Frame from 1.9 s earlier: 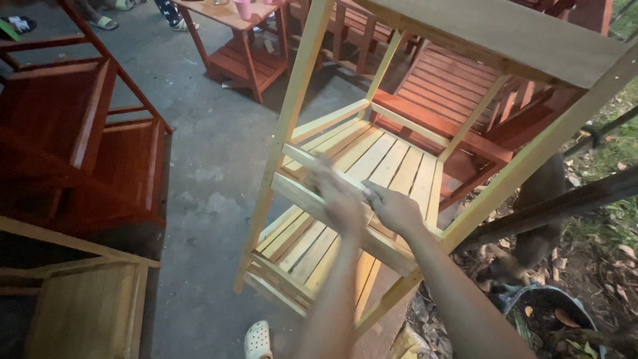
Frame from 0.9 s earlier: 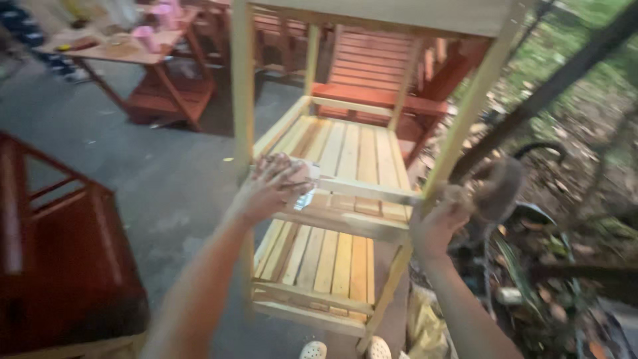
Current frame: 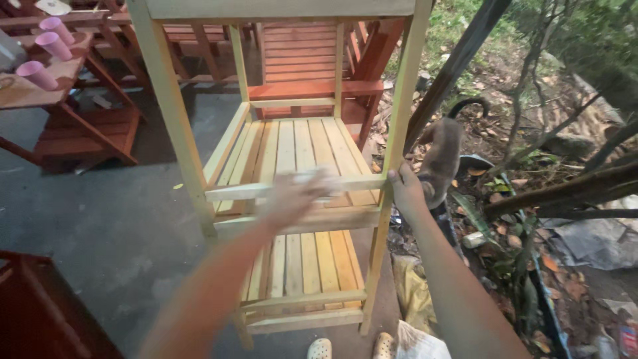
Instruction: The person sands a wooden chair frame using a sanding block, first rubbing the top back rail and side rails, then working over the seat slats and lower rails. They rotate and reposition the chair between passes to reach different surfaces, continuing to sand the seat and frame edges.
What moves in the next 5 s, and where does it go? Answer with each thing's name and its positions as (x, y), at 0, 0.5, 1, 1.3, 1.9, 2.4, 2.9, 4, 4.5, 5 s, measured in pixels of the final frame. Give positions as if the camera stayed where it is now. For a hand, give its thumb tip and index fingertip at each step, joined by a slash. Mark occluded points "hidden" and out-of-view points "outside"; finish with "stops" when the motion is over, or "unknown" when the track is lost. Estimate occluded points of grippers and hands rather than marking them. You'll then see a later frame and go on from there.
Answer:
unpainted slatted wooden frame: (297, 162) (302, 159) (307, 156) (304, 156) (307, 156) (319, 145) (332, 128) (333, 132) (333, 132) (329, 107)
folded sandpaper sheet: (317, 185) (299, 183) (310, 179) (364, 171) (371, 171) (370, 151) (383, 121) (395, 110) outside outside
left hand: (315, 203)/(336, 188) (304, 197)/(322, 185) (315, 196)/(330, 186) (364, 197)/(372, 180) (365, 182)/(374, 167) (377, 149)/(366, 133) (391, 119)/(382, 94) (398, 132)/(396, 106) (397, 14)/outside outside
right hand: (392, 171)/(391, 162) (387, 169)/(389, 174) (385, 167)/(387, 174) (386, 166)/(385, 167) (385, 164)/(385, 167) (403, 118)/(406, 103) (400, 116)/(389, 104) (444, 78)/(431, 69) (506, 2)/outside outside

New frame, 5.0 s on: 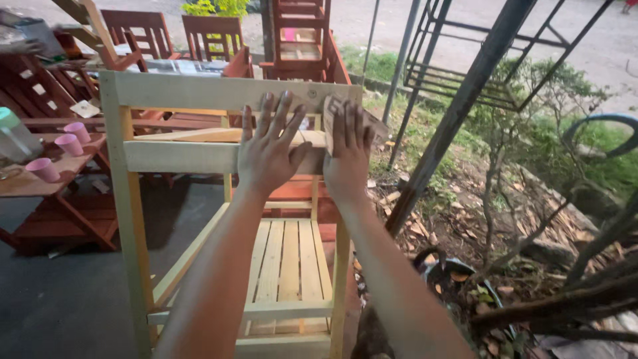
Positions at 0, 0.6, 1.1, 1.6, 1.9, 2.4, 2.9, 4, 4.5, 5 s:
folded sandpaper sheet: (354, 122) (358, 174) (362, 173) (357, 164) (359, 172) (356, 173) (363, 145) (359, 178) (376, 188) (364, 94)
right hand: (336, 154)/(341, 116) (340, 185)/(340, 154) (352, 189)/(348, 156) (347, 174)/(343, 144) (350, 190)/(343, 155) (345, 188)/(339, 154) (348, 175)/(346, 142) (341, 194)/(345, 164) (359, 189)/(364, 166) (340, 116)/(345, 85)

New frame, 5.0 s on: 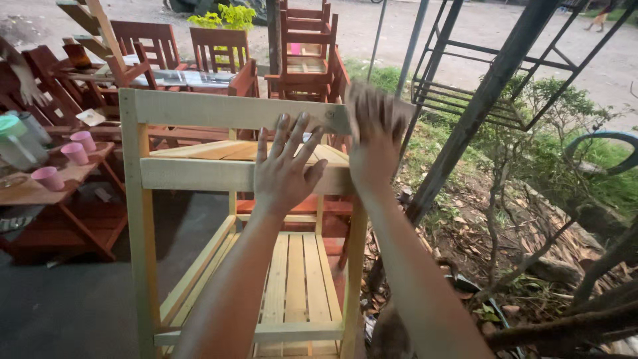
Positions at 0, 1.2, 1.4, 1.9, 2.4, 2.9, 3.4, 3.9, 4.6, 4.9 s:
unpainted slatted wooden frame: (267, 271) (256, 271) (254, 270) (263, 271) (258, 273) (254, 274) (252, 275) (251, 283) (255, 287) (256, 287)
folded sandpaper sheet: (377, 110) (371, 123) (369, 113) (370, 157) (377, 97) (381, 105) (377, 120) (370, 189) (365, 174) (358, 304)
left hand: (323, 159)/(319, 129) (320, 149)/(317, 115) (320, 147)/(316, 113) (320, 152)/(315, 120) (314, 156)/(309, 125) (314, 156)/(310, 125) (315, 152)/(311, 121) (320, 194)/(308, 152) (308, 312)/(295, 307) (310, 311)/(297, 312)
right hand: (351, 131)/(358, 100) (351, 141)/(352, 112) (356, 142)/(354, 107) (358, 180)/(358, 153) (360, 134)/(356, 93) (355, 126)/(362, 96) (361, 151)/(361, 121) (354, 209)/(353, 178) (347, 205)/(350, 173) (339, 314)/(338, 285)

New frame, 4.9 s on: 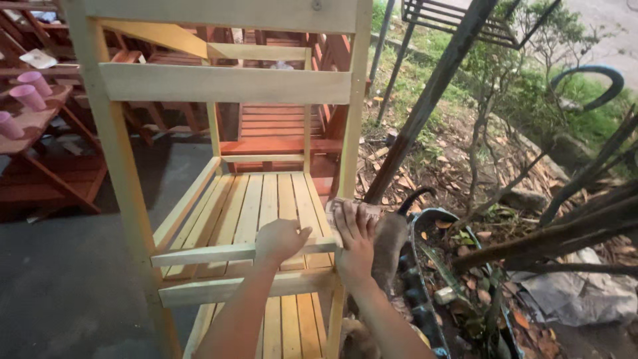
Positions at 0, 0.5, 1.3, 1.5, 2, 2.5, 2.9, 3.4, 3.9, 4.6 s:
unpainted slatted wooden frame: (259, 214) (258, 217) (255, 216) (257, 215) (252, 212) (257, 217) (256, 216) (255, 222) (251, 226) (249, 227)
folded sandpaper sheet: (353, 219) (363, 160) (356, 228) (360, 162) (362, 166) (354, 262) (362, 231) (358, 193) (353, 253) (349, 248)
left hand: (310, 231)/(297, 234) (313, 230)/(299, 234) (314, 229)/(299, 234) (315, 230)/(299, 233) (312, 226)/(297, 231) (313, 226)/(299, 232) (315, 225)/(301, 231) (308, 241)/(297, 247) (308, 262)/(293, 237) (313, 289)/(299, 256)
right hand: (337, 229)/(335, 205) (351, 181)/(343, 152) (344, 238)/(343, 205) (344, 183)/(345, 156) (344, 184)/(346, 159) (341, 266)/(342, 243) (350, 244)/(350, 217) (342, 209)/(342, 186) (340, 260)/(336, 236) (335, 271)/(332, 248)

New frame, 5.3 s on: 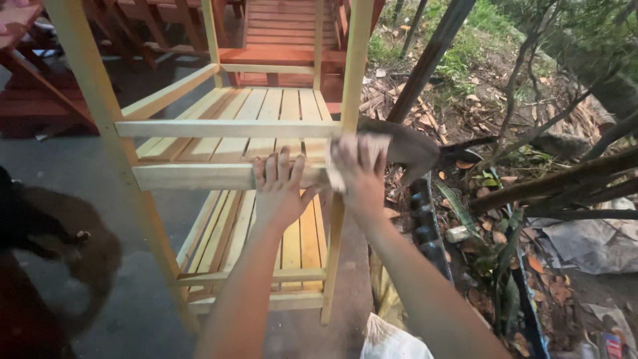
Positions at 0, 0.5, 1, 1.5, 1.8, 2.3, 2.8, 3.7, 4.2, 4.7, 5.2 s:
unpainted slatted wooden frame: (251, 128) (255, 127) (254, 129) (252, 130) (250, 129) (252, 127) (245, 133) (236, 132) (235, 131) (240, 124) (233, 107)
folded sandpaper sheet: (357, 160) (357, 168) (351, 190) (358, 160) (347, 251) (333, 290) (335, 225) (321, 241) (310, 251) (324, 212) (318, 213)
left hand: (317, 190)/(300, 156) (320, 189)/(303, 157) (318, 191)/(304, 159) (321, 193)/(303, 157) (314, 196)/(305, 158) (319, 280)/(325, 266) (353, 230)/(339, 212) (341, 257)/(334, 237) (329, 252)/(333, 235) (345, 229)/(346, 207) (338, 230)/(343, 212)
right hand: (341, 178)/(333, 149) (350, 188)/(334, 159) (346, 218)/(334, 186) (345, 185)/(349, 154) (342, 269)/(330, 248) (336, 270)/(336, 257) (362, 218)/(339, 219) (350, 198)/(336, 201) (338, 211)/(330, 209) (347, 215)/(337, 209) (349, 198)/(341, 184)

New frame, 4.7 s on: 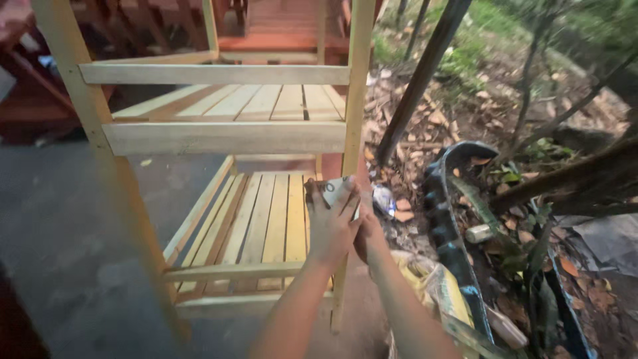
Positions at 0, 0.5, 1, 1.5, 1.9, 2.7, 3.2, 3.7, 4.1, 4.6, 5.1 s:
unpainted slatted wooden frame: (239, 105) (231, 83) (230, 75) (232, 69) (234, 72) (234, 75) (231, 80) (234, 81) (236, 90) (238, 106) (244, 102)
folded sandpaper sheet: (332, 197) (326, 198) (326, 198) (320, 200) (325, 186) (335, 124) (335, 143) (334, 140) (331, 253) (332, 257) (206, 238)
left hand: (357, 217)/(357, 190) (349, 218)/(354, 194) (347, 201)/(354, 176) (343, 202)/(347, 184) (337, 201)/(347, 177) (350, 144)/(350, 114) (338, 149)/(345, 145) (343, 155)/(342, 134) (345, 263)/(342, 240) (336, 273)/(331, 250) (230, 244)/(235, 225)
right hand: (357, 205)/(346, 200) (359, 183)/(350, 168) (358, 183)/(347, 171) (353, 187)/(342, 174) (354, 187)/(346, 173) (346, 207)/(337, 198) (347, 208)/(385, 182) (347, 208)/(367, 183) (348, 203)/(345, 202) (348, 225)/(340, 220) (347, 207)/(337, 206)

